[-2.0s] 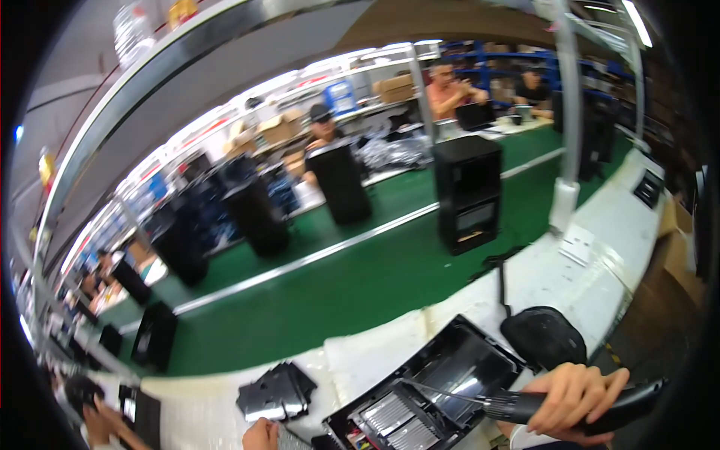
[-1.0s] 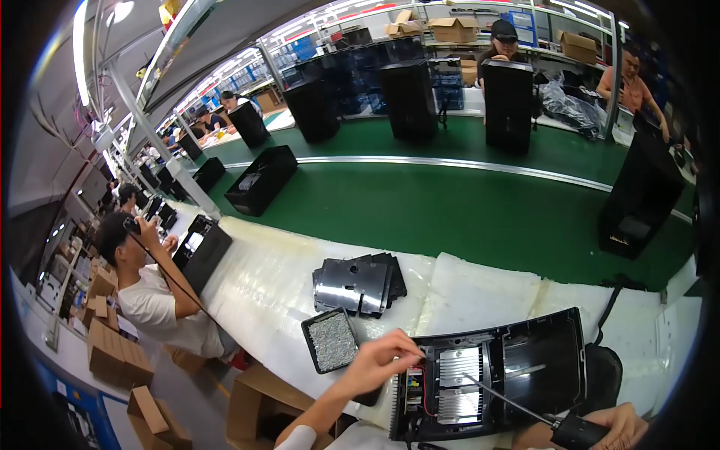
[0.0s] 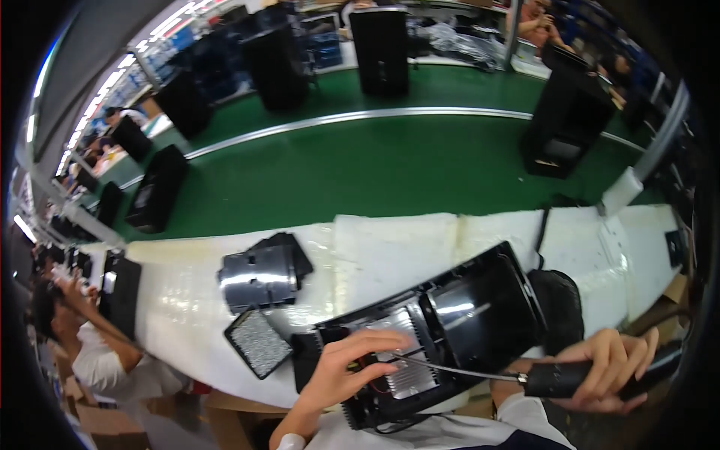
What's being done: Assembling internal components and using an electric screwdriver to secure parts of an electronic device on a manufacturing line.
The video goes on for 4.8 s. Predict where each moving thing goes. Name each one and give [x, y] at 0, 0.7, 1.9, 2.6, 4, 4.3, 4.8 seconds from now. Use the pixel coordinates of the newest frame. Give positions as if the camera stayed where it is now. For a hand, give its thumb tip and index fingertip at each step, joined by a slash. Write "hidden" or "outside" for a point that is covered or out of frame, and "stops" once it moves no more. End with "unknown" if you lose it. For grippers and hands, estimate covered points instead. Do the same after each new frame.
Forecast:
black electric screwdriver: [585, 377] [527, 218] [478, 243] [508, 196] [603, 374] [601, 405] [533, 449]
black device housing with heatsinks: [433, 337] [435, 339] [417, 343] [428, 317] [386, 278] stops
left hand: [391, 361]/[396, 342] [370, 325]/[373, 305] [372, 323]/[374, 307] [396, 371]/[401, 366] [262, 343]/[267, 333] [331, 331]/[348, 351] [380, 379]/[384, 362]
right hand: [627, 402]/[633, 376] [581, 265]/[512, 200] [502, 293]/[457, 246] [538, 199]/[496, 191] unknown

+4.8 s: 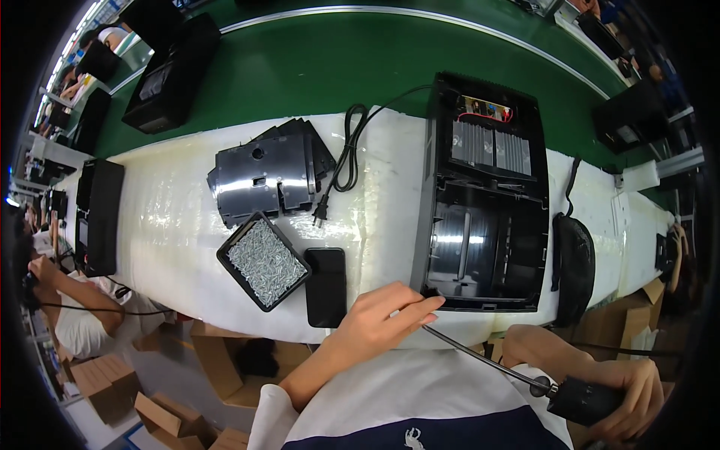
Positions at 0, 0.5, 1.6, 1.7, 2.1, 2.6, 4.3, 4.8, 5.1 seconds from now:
black electric screwdriver: [596, 403] [592, 418] [535, 381] [536, 384] [520, 363] [508, 382] [594, 402] [612, 405] [622, 410]
left hand: [428, 315]/[442, 296] [424, 323]/[441, 306] [424, 318]/[431, 288] [423, 318]/[430, 288] [425, 319]/[432, 288] [355, 300]/[350, 274] [437, 275]/[439, 280] [481, 309]/[480, 254] [454, 316]/[456, 294]

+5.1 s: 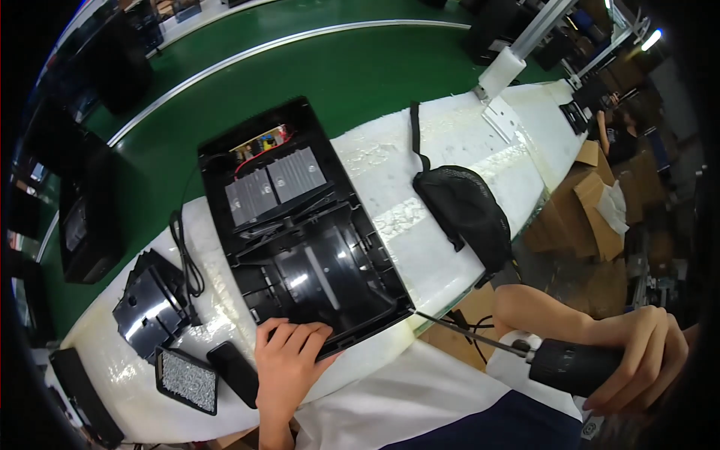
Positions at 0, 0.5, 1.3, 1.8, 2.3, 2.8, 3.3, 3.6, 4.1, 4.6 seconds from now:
black electric screwdriver: [594, 369] [530, 340] [504, 347] [490, 354] [515, 356] [568, 299] [611, 236] [613, 296] [596, 282] [586, 276]
black device housing with heatsinks: [302, 225] [303, 228] [309, 227] [303, 224] [303, 219] [306, 217] [301, 225] [310, 197] [307, 35] [346, 10]
left hand: [340, 353]/[323, 336] [333, 359]/[326, 335] [342, 352]/[333, 332] [345, 342]/[332, 329] [345, 337]/[330, 327] [359, 341]/[346, 334] [343, 352]/[333, 342] [326, 298]/[304, 269] outside outside
right hand: [647, 405]/[647, 389] [541, 419]/[519, 362] [524, 401]/[471, 348] [474, 368]/[455, 365] [524, 358]/[482, 358] [566, 309]/[522, 319] [664, 178]/[656, 196] [655, 276]/[645, 285] [629, 273]/[621, 279] [627, 263]/[619, 271]

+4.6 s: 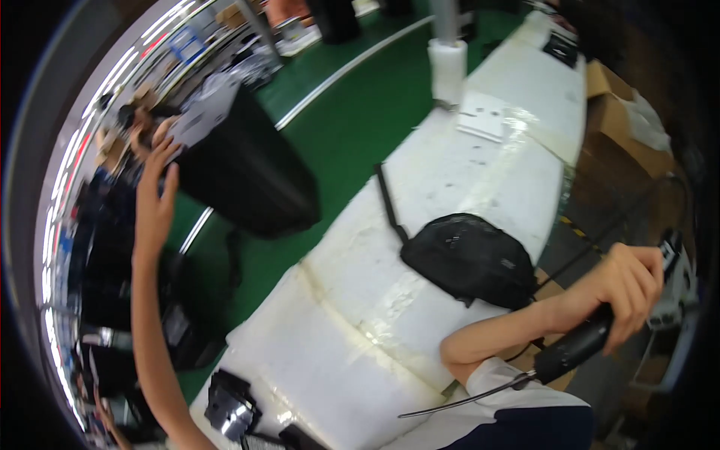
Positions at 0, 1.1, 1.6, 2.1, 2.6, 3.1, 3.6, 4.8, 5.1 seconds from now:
black electric screwdriver: [593, 332] [564, 318] [551, 258] [358, 266] [329, 289] stops
black device housing with heatsinks: [242, 157] [267, 160] stops
black device housing with heatsinks: [189, 326] [206, 288] [287, 348] [316, 375] [316, 375] [316, 375] [316, 368] [319, 368] [329, 361]
bundled black power cord: hidden hidden hidden hidden [325, 371] [320, 378] [405, 373] [448, 374] [451, 365]
left hand: [177, 166]/[180, 147] [202, 294]/[188, 294] [340, 428]/[317, 435] [306, 395]/[301, 385] [301, 384]/[292, 382] [367, 433]/[360, 425] [381, 427]/[366, 419] [402, 424]/[389, 412] [396, 425]/[379, 412]
right hand: [661, 284]/[649, 300] [635, 238]/[627, 268] [609, 213]/[558, 266] [324, 253]/[343, 251] [386, 413]/[382, 405] [372, 425]/[370, 421] [386, 429]/[396, 423] [406, 399]/[413, 389] [415, 380]/[424, 373]

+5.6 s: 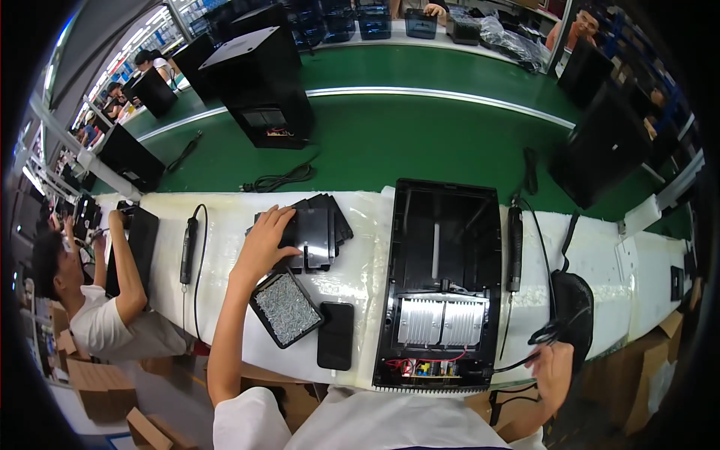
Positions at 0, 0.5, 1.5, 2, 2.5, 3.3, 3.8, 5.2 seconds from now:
black electric screwdriver: [515, 247] [515, 247] [515, 247] [515, 247] [515, 247] [515, 247] [515, 247] [636, 392]
black device housing with heatsinks: [441, 286] [441, 286] [437, 293] [436, 292] [435, 291] [425, 297] stops
black plastic divider plate: [295, 236] [328, 244] [445, 255] [428, 276] [425, 273] [426, 292] stops
bundled black power cord: [554, 328] [550, 333] [541, 342] [541, 342] [541, 342] [541, 342] [548, 334] [503, 328]
left hand: [298, 245]/[293, 211] [298, 252]/[317, 218] [385, 283]/[380, 231] [383, 285]/[383, 232] [384, 285]/[383, 231] [349, 302]/[346, 264] [274, 314]/[271, 305] [358, 336]/[358, 337]
right hand: [551, 345]/[535, 365] [490, 354]/[505, 292] [498, 276]/[498, 259] [502, 294]/[483, 278] [499, 291]/[480, 274] [540, 250]/[550, 229] [522, 317]/[539, 311] unknown

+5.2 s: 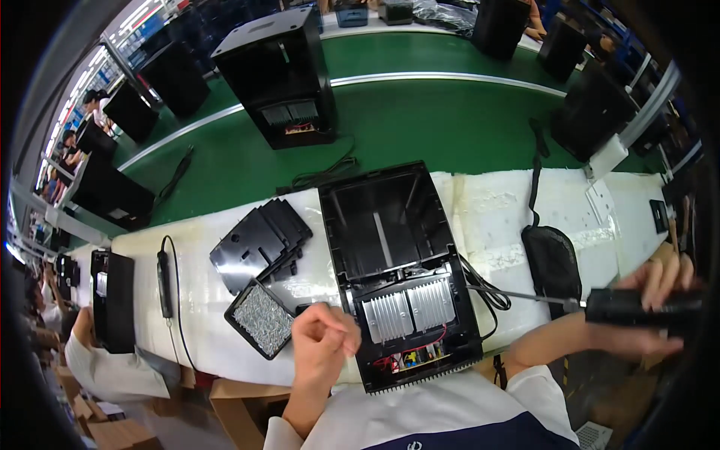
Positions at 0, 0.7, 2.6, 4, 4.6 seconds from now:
black electric screwdriver: [641, 307] [611, 377] [559, 376] [609, 432] [549, 379]
left hand: [333, 327]/[335, 330] [384, 348]/[384, 343] [258, 334]/[257, 334] [429, 374]/[443, 362] [396, 353]/[388, 349]

